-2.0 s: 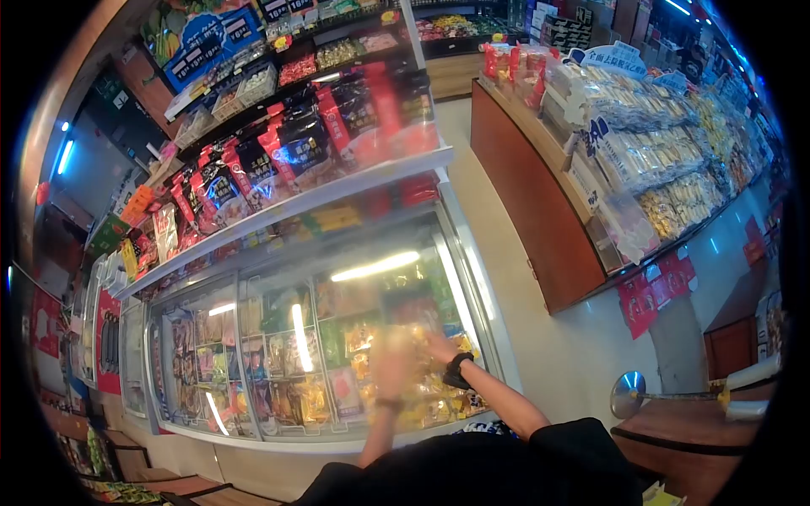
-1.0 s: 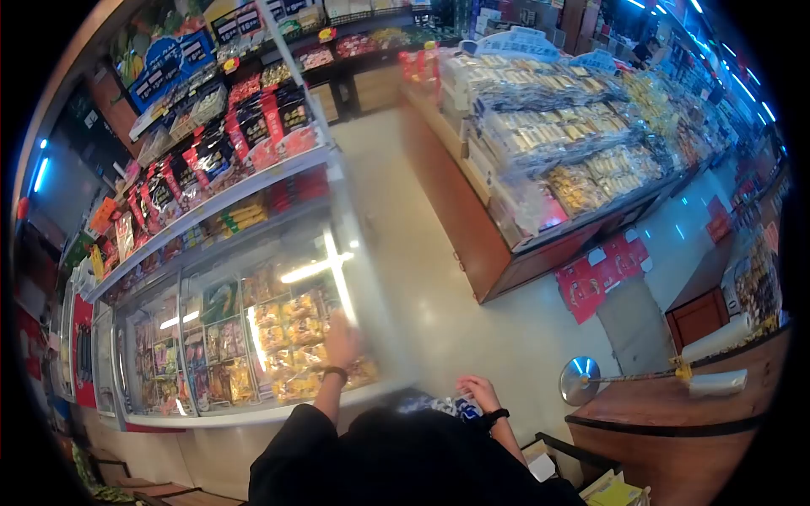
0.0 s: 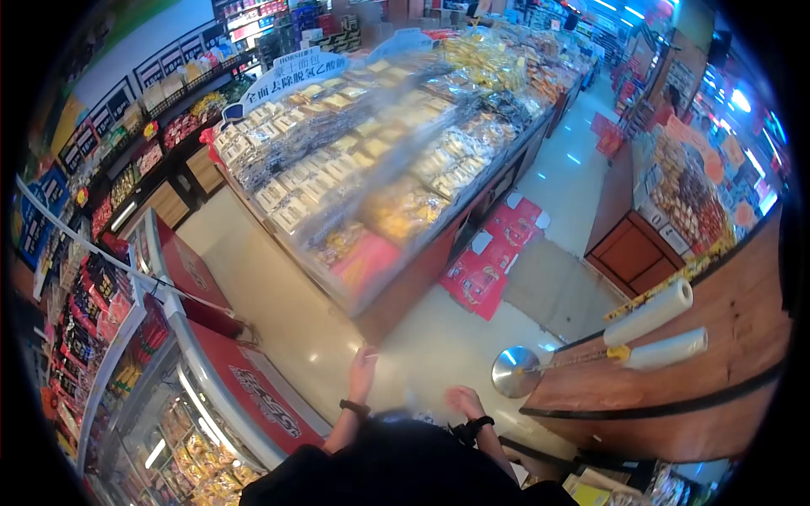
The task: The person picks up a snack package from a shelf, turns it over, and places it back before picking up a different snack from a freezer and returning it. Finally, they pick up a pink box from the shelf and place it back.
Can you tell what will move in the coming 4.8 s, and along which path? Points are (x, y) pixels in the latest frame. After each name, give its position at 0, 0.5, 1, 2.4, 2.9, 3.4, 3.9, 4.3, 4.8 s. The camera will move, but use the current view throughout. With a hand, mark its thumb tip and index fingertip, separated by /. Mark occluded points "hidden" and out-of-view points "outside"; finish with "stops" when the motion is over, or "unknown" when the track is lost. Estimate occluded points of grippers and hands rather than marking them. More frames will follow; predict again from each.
yellow wrapped snack cake: hidden hidden hidden (379, 272) (385, 359) (361, 435) outside outside outside
left hand: (374, 358)/(374, 351) (381, 299)/(378, 293) (350, 261)/(343, 258) (370, 270)/(366, 272) (376, 362)/(368, 363) (354, 450)/(350, 452) outside outside outside
right hand: (453, 392)/(446, 391) (431, 304)/(426, 304) (394, 223)/(388, 226) (380, 253)/(378, 256) (381, 340)/(384, 344) (350, 419)/(354, 416) (303, 495)/(299, 498) outside/(274, 503) outside

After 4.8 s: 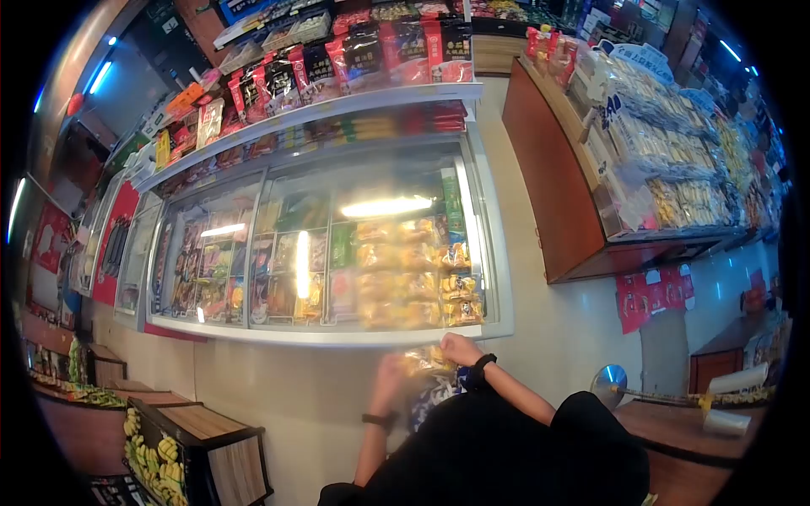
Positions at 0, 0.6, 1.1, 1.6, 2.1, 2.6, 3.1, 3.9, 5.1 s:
yellow wrapped snack cake: (427, 361) (429, 334) (437, 244) (439, 226) stops
left hand: (404, 366)/(402, 359) (405, 335)/(405, 330) (425, 248)/(425, 242) (432, 235)/(432, 227) (414, 305)/(421, 303) (426, 380)/(431, 380) (482, 391)/(483, 391) (611, 374)/(607, 376) (663, 227)/(655, 218)
right hand: (445, 352)/(445, 347) (450, 322)/(451, 322) (464, 246)/(460, 241) (463, 231)/(465, 228) (475, 307)/(474, 303) (463, 400)/(462, 396) (510, 410)/(507, 407) (592, 404)/(588, 401) (655, 249)/(651, 250)

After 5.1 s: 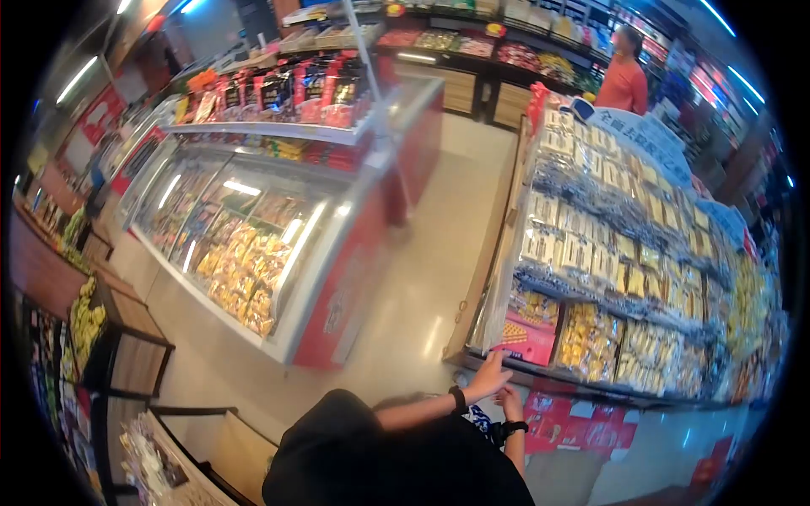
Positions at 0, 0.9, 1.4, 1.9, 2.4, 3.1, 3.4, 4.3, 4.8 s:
yellow wrapped snack cake: hidden (522, 299) (540, 346) (443, 398) (316, 397) (231, 361) (221, 348) (194, 313) (197, 283)
left hand: (507, 370)/(506, 353) (518, 287)/(511, 283) (530, 335)/(532, 340) (427, 398)/(427, 405) (295, 410)/(306, 401) (207, 363)/(212, 361) (197, 348)/(201, 345) (177, 308)/(181, 306) (179, 279)/(183, 277)
right hand: (499, 389)/(494, 388) (525, 308)/(523, 301) (549, 344)/(548, 343) (446, 398)/(442, 396) (300, 394)/(298, 393) (223, 352)/(223, 351) (217, 346)/(218, 343) (178, 310)/(184, 313) (182, 285)/(188, 289)

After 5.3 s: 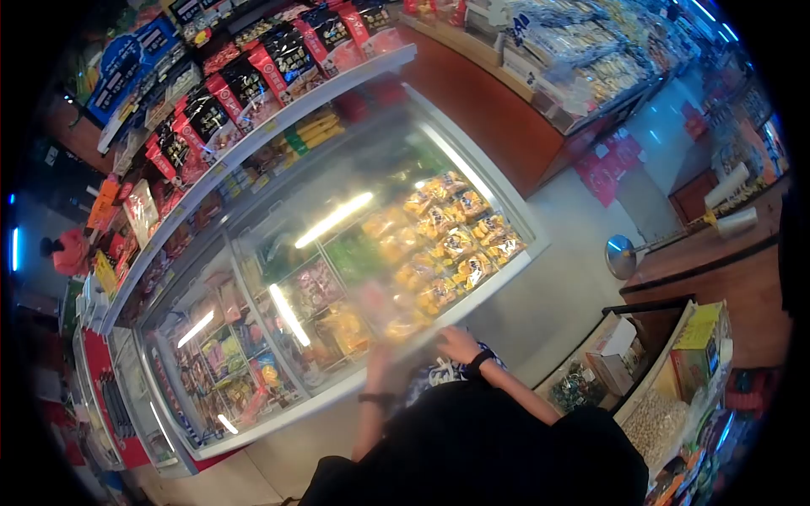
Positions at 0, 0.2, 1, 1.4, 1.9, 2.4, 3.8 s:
left hand: (392, 350)/(393, 344) (392, 360)/(396, 358) (542, 294)/(544, 298) (597, 264)/(596, 268) (628, 195)/(627, 200) (626, 169)/(625, 173) (582, 73)/(577, 73)
right hand: (440, 344)/(439, 333) (451, 358)/(451, 351) (577, 318)/(573, 316) (606, 301)/(602, 299) (643, 242)/(640, 241) (643, 204)/(639, 207) (593, 81)/(588, 80)

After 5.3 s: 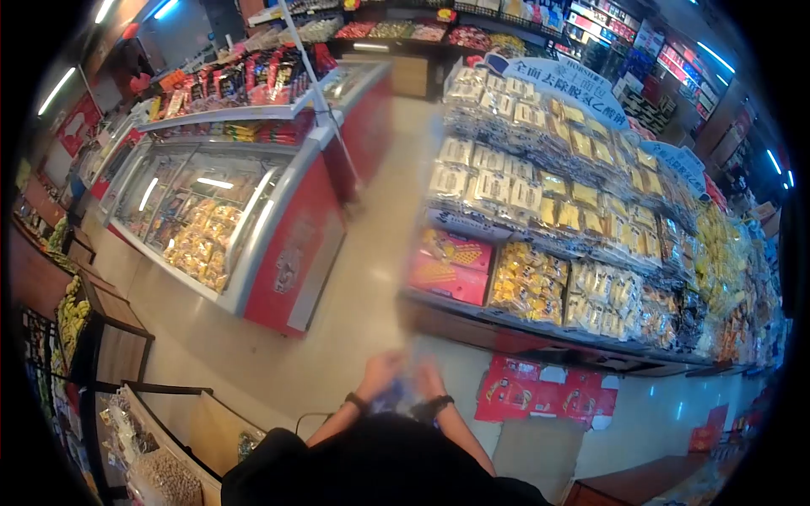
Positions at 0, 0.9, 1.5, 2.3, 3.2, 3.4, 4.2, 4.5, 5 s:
yellow wrapped snack cake: (406, 367) (274, 354) (200, 334) (161, 279) (179, 237) (179, 236) (179, 236) hidden hidden
left hand: (400, 362)/(404, 355) (237, 357)/(238, 349) (176, 339)/(175, 334) (141, 268)/(144, 268) (159, 242)/(162, 234) (158, 241)/(162, 230) (175, 274)/(179, 270) (184, 323)/(190, 325) (252, 367)/(259, 367)
right hand: (414, 370)/(411, 368) (281, 349)/(283, 351) (191, 321)/(195, 325) (151, 266)/(154, 270) (162, 243)/(166, 240) (161, 253)/(163, 252) (190, 308)/(190, 306) (213, 357)/(214, 354) (264, 395)/(265, 392)

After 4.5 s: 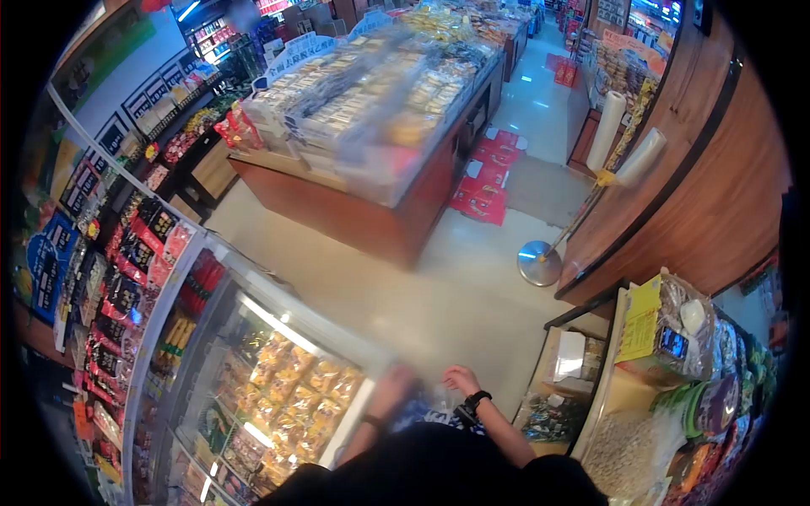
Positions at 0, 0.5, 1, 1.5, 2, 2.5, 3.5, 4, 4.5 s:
yellow wrapped snack cake: hidden hidden hidden hidden hidden hidden (400, 145) (438, 198) (412, 263)
left hand: (409, 377)/(412, 374) (458, 286)/(457, 285) (449, 216)/(451, 218) (449, 176)/(449, 175) (412, 156)/(403, 155) (375, 135)/(364, 140) (392, 143)/(390, 144) (425, 192)/(426, 193) (392, 269)/(389, 271)
right hand: (446, 374)/(443, 374) (484, 315)/(480, 316) (487, 238)/(483, 238) (497, 183)/(493, 184) (455, 169)/(454, 173) (394, 155)/(393, 158) (410, 148)/(407, 146) (448, 197)/(445, 195) (417, 258)/(407, 257)

